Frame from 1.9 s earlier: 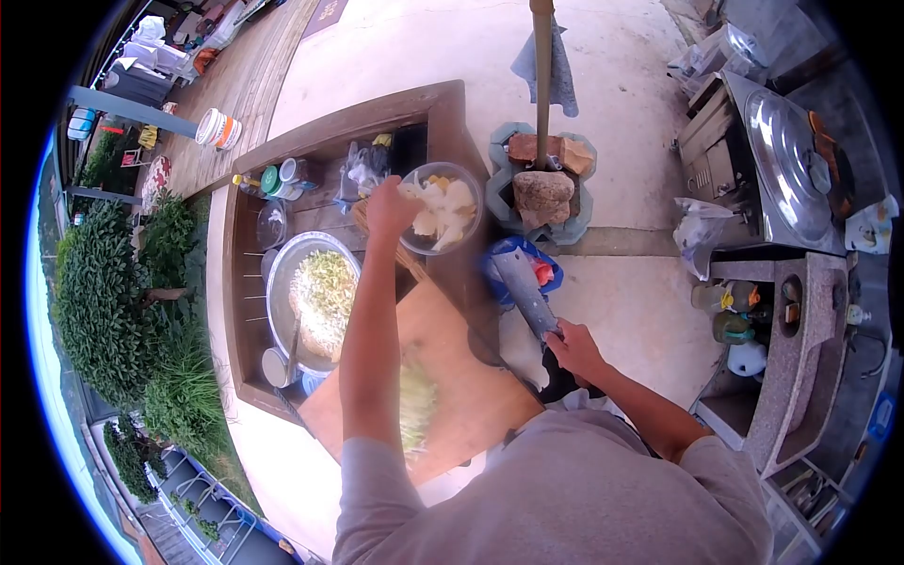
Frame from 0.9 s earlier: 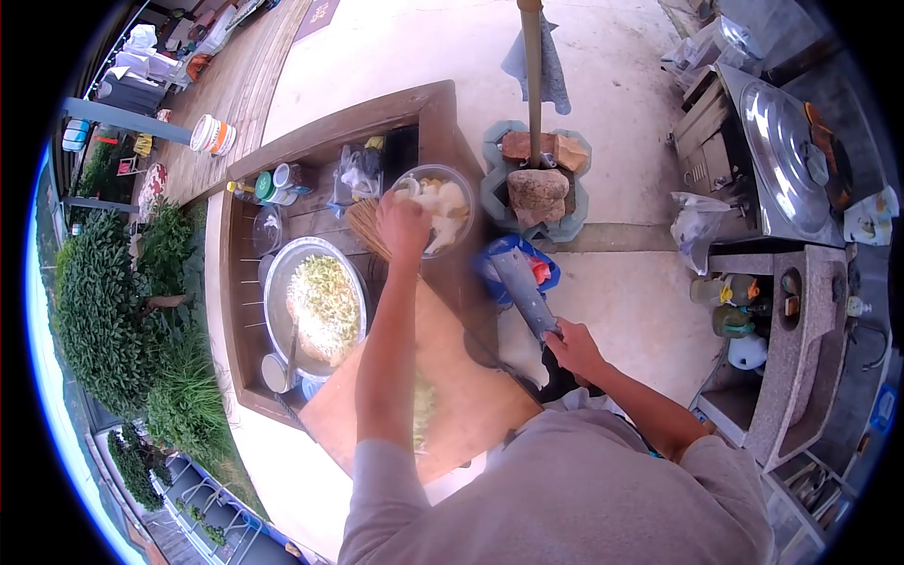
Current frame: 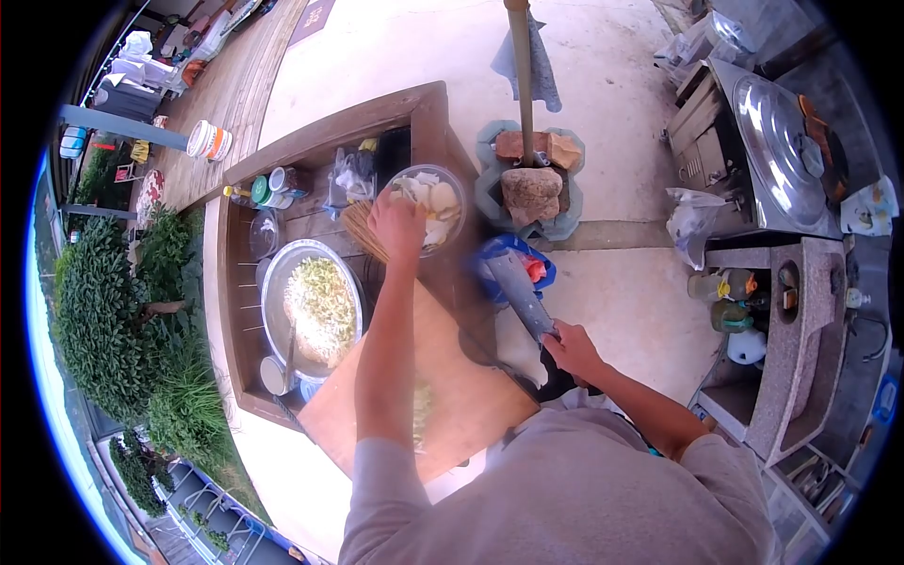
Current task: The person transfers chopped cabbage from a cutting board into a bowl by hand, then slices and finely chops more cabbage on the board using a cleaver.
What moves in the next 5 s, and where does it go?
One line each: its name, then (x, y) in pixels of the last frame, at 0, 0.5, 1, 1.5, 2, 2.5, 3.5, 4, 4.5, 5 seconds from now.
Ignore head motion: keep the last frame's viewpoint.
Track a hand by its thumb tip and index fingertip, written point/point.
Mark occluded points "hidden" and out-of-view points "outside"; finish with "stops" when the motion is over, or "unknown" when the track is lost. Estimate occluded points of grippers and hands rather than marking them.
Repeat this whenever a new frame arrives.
steel cleaver: (521, 294) (522, 295) (531, 294) (528, 299) (501, 334) (442, 369) (412, 335) (422, 340) (423, 359) (412, 345)
yellow-orange food piece: hidden (421, 209) (422, 211) (418, 201) (444, 341) (429, 371) (427, 368) (430, 365) (421, 369) (419, 368)
left hand: (419, 209)/(412, 211) (420, 213)/(415, 201) (420, 226)/(413, 203) (421, 215)/(400, 203) (438, 354)/(437, 339) (433, 382)/(433, 376) (435, 379)/(432, 376) (430, 378)/(431, 375) (423, 378)/(425, 371) (422, 375)/(422, 366)
right hand: (544, 336)/(552, 338) (547, 338)/(553, 336) (557, 338)/(562, 338) (556, 342)/(560, 341) (533, 374)/(538, 370) (479, 401)/(488, 396) (445, 365)/(454, 361) (457, 374)/(468, 369) (460, 392)/(469, 390) (450, 380)/(458, 380)

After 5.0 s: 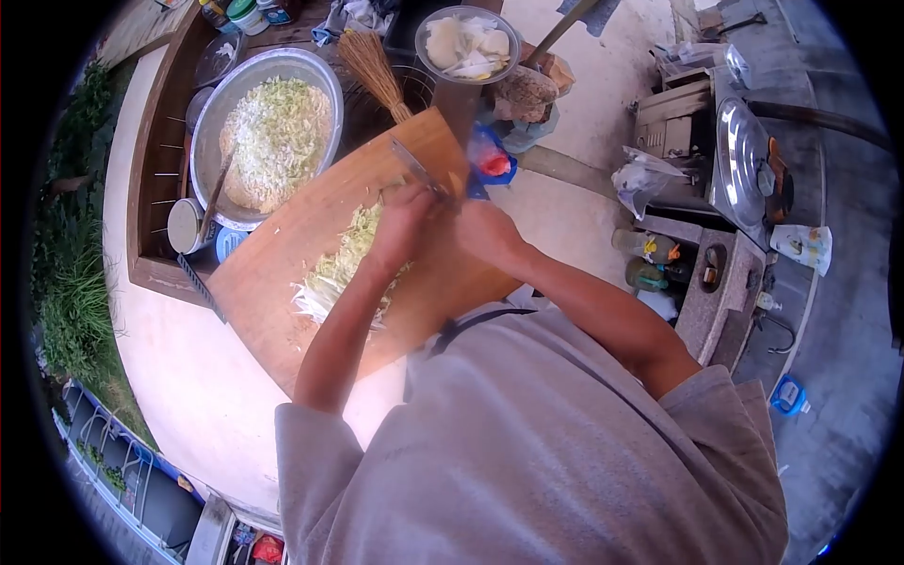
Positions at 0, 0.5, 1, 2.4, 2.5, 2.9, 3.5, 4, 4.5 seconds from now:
steel cleaver: (422, 172) (438, 154) (456, 202) (460, 206) (460, 209) (451, 203) (462, 166) (510, 177) (479, 183)
yellow-orange food piece: (431, 198) (431, 190) (439, 209) (445, 216) (446, 216) (450, 197) (442, 193) (459, 188) (465, 177)
left hand: (431, 209)/(437, 196) (430, 215)/(433, 205) (438, 227)/(442, 218) (443, 236)/(448, 226) (442, 235)/(447, 227) (440, 232)/(445, 223) (449, 236)/(446, 217) (455, 206)/(460, 180) (454, 190)/(459, 181)
right hand: (461, 222)/(467, 225) (468, 208)/(473, 209) (485, 248)/(494, 251) (493, 253)/(499, 255) (494, 255)/(500, 257) (484, 254)/(491, 265) (482, 223)/(487, 225) (522, 228)/(526, 237) (521, 230)/(528, 227)

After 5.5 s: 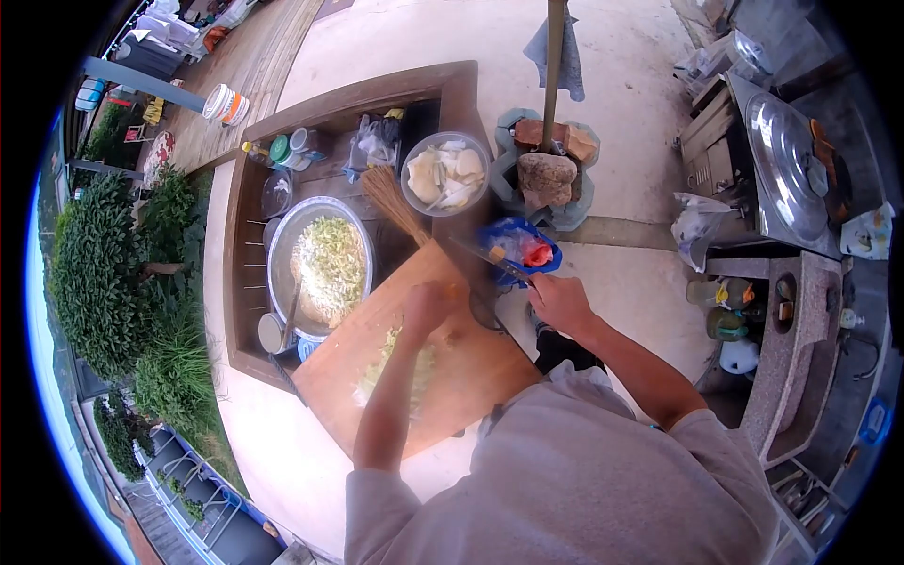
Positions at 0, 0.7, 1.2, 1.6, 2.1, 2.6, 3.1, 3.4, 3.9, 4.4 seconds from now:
steel cleaver: (492, 260) (486, 216) (480, 153) (523, 228) (488, 281) (433, 288) stops
yellow-orange food piece: (496, 253) (444, 177) stops
left hand: (450, 296)/(441, 294) (431, 164)/(431, 169) (408, 155)/(437, 160) (423, 241)/(417, 232) (425, 319)/(427, 308) (453, 357)/(453, 345) (380, 373)/(371, 360) (400, 381)/(392, 366) (620, 345)/(622, 323) (722, 293)/(720, 286)
right hand: (531, 290)/(538, 288) (521, 232)/(524, 229) (499, 195)/(502, 205) (552, 267)/(559, 274) (522, 322)/(530, 318) (466, 332)/(466, 320) (458, 345)/(451, 330) (458, 367)/(454, 361) (635, 353)/(636, 351) (734, 388)/(734, 388)

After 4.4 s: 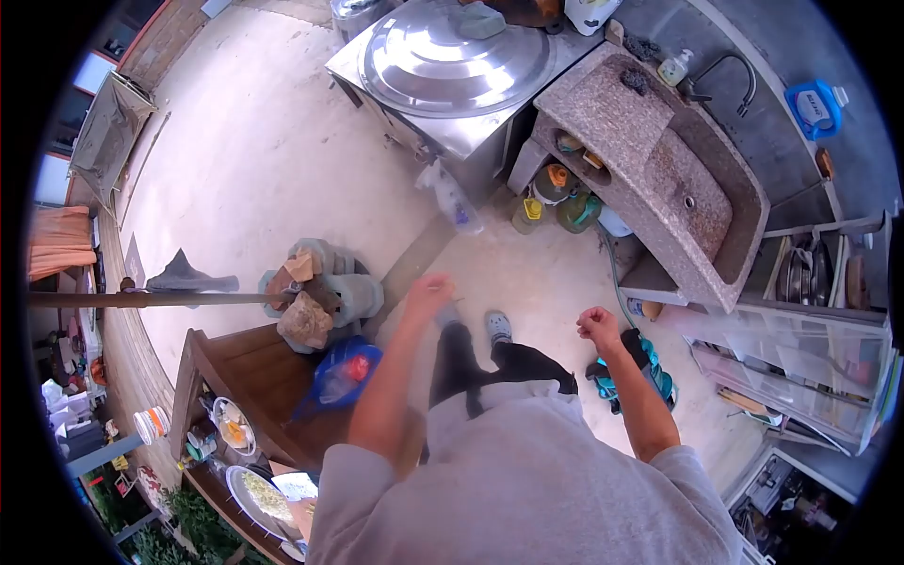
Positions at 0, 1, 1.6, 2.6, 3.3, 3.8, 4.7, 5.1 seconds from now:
pile of shredded cabbage: (342, 526) (342, 526) (342, 526) (345, 532) (352, 548) (350, 550) (343, 552) (351, 540)
left hand: (450, 286)/(447, 277) (456, 255)/(457, 252) (384, 458)/(377, 447) (355, 557)/(328, 554) (366, 564)/outside outside outside outside
right hand: (579, 321)/(581, 319) (553, 364)/(555, 362) (420, 384)/(420, 380) (340, 542)/(313, 528) (353, 551)/(333, 558) (364, 557)/(333, 559) (361, 555)/(334, 559) (370, 547)/(368, 547)

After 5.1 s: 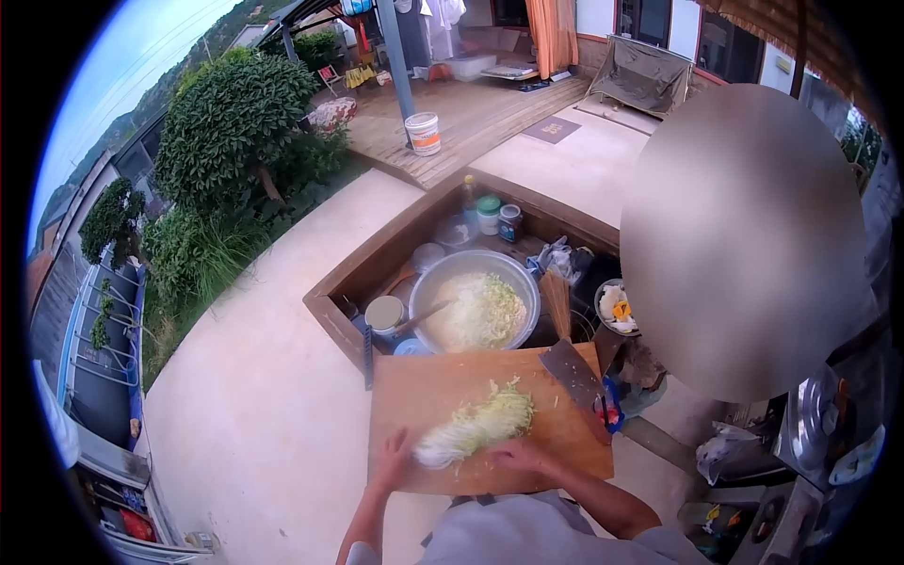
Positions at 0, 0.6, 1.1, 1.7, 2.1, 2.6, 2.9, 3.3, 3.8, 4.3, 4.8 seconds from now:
steel cleaver: (573, 374) (573, 374) (573, 374) (573, 374) (573, 372) (542, 394) (538, 401) (531, 395) (530, 391) (523, 393) (519, 391)
left hand: (425, 480)/(412, 431) (419, 460)/(411, 428) (491, 399)/(498, 385) (496, 404)/(499, 392) (513, 396)/(515, 379) (522, 423)/(514, 393) (522, 419)/(513, 391) (509, 399)/(510, 394) stops
right hand: (497, 461)/(488, 456) (465, 470)/(452, 469) (507, 449)/(492, 451) (572, 428)/(575, 405) (588, 418)/(593, 390) (561, 427)/(564, 425) (553, 435)/(557, 432) (548, 425)/(554, 421) (543, 425)/(549, 423) (538, 424)/(544, 422) (534, 424)/(540, 422)

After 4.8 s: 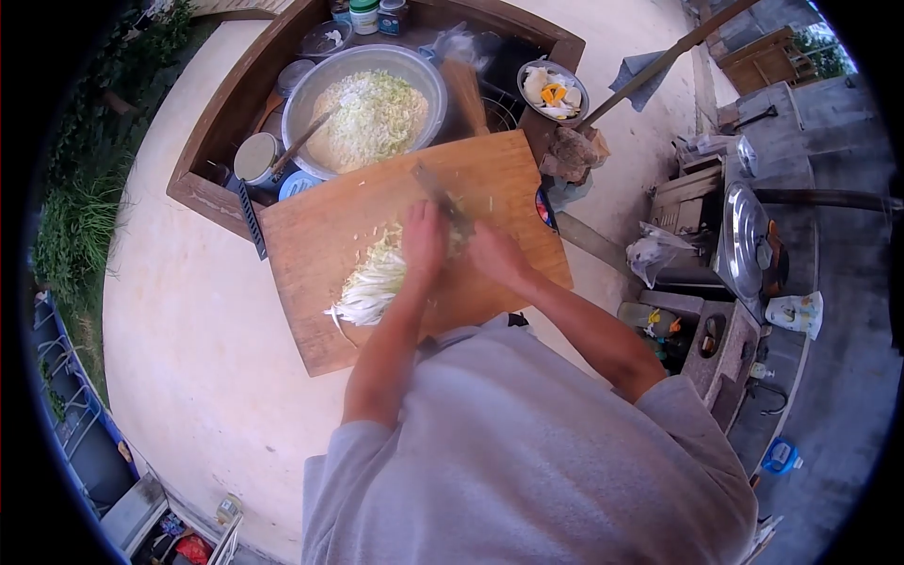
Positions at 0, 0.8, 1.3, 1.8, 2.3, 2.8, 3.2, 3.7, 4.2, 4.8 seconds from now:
steel cleaver: (444, 201) (450, 215) (453, 208) (430, 210) (435, 218) (439, 221) (441, 220) (440, 211) (429, 219) (429, 223)
left hand: (438, 217)/(436, 211) (435, 223)/(433, 213) (426, 214)/(423, 219) (427, 226)/(427, 223) (426, 228)/(425, 221) (427, 229)/(424, 220) (425, 230)/(424, 222) (419, 224)/(417, 221) (421, 240)/(422, 234) (419, 238)/(419, 231)
right hand: (474, 240)/(480, 236) (481, 256)/(486, 248) (480, 254)/(484, 249) (464, 256)/(469, 252) (467, 260)/(473, 254) (466, 258)/(471, 253) (474, 260)/(478, 253) (467, 255)/(471, 251) (459, 265)/(467, 262) (460, 268)/(466, 263)

